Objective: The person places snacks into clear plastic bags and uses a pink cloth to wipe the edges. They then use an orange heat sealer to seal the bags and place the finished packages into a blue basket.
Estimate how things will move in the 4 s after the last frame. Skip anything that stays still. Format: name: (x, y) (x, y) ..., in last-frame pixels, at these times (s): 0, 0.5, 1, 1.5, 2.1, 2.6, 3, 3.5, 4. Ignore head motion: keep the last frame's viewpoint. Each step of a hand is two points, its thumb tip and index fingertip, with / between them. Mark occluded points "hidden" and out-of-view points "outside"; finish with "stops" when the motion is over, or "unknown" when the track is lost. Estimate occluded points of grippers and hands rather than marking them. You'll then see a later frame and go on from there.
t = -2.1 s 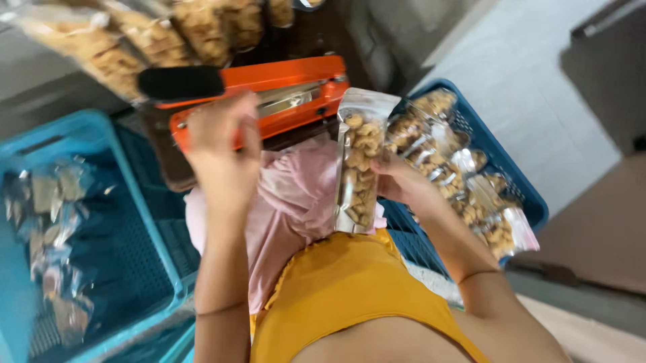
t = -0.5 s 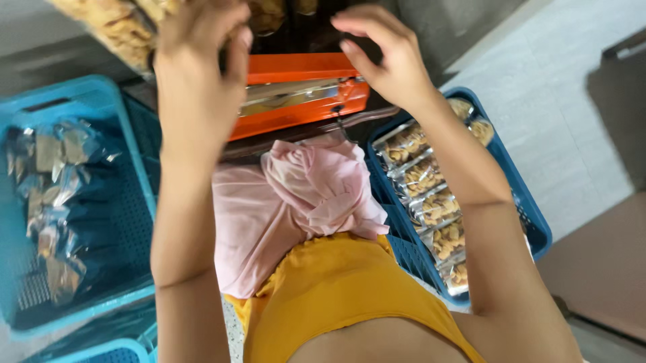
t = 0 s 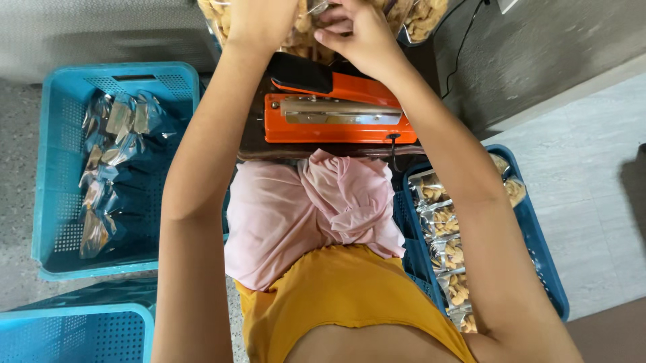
orange heat sealer with black handle: (338, 107) (338, 107) (351, 104) (350, 107) stops
clear bag of snacks: (301, 32) (413, 69) (341, 167) stops
right hand: (318, 35)/outside (385, 105)/(422, 41) (357, 163)/(335, 160) (363, 150)/(338, 146) stops

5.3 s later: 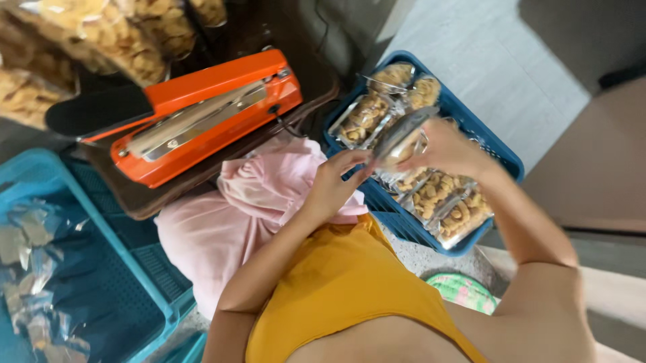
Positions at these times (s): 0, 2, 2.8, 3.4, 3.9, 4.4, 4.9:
clear bag of snacks: (404, 139) (435, 126) stops
clear bag of snacks: (32, 89) hidden (244, 169) (247, 167) (249, 170) (247, 171) (243, 172)
right hand: (402, 170)/(400, 126) (65, 161)/(4, 98) (224, 154)/(203, 159) (225, 148)/(204, 149) (229, 148)/(208, 152) (228, 150)/(207, 155) (228, 154)/(210, 156)

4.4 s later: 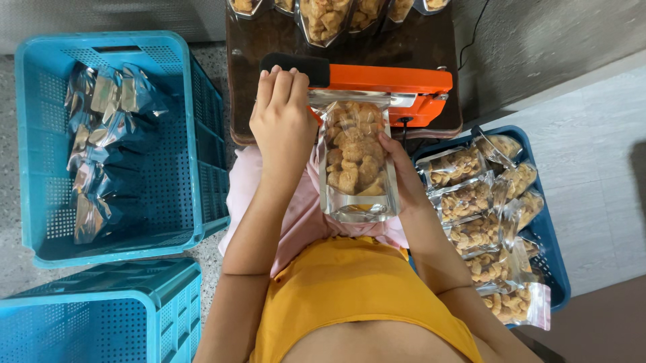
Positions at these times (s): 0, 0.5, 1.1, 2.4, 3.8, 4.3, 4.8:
clear bag of snacks: (357, 157) (355, 156) (354, 156) (448, 183) (545, 244) stops
left hand: (295, 95)/(301, 76) (296, 94)/(300, 75) (296, 95)/(302, 74) (433, 195)/(428, 171) (449, 190)/(464, 175) (321, 138)/(326, 121) (350, 76)/(299, 4)
right hand: (382, 135)/(355, 129) (381, 138)/(356, 131) (380, 141)/(355, 133) (445, 207)/(460, 177) (558, 173)/(573, 155) unknown

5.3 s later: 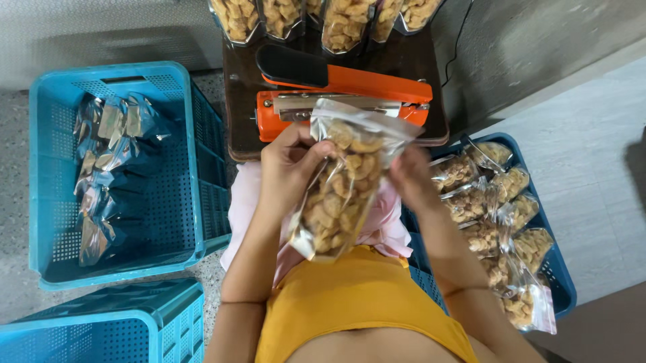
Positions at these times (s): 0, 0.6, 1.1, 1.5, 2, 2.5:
clear bag of snacks: (345, 182) (337, 157) stops
left hand: (329, 144)/(324, 145) (287, 96)/(287, 70) (269, 90)/(269, 74) stops
right hand: (392, 157)/(381, 138) (356, 161)/(338, 150) stops

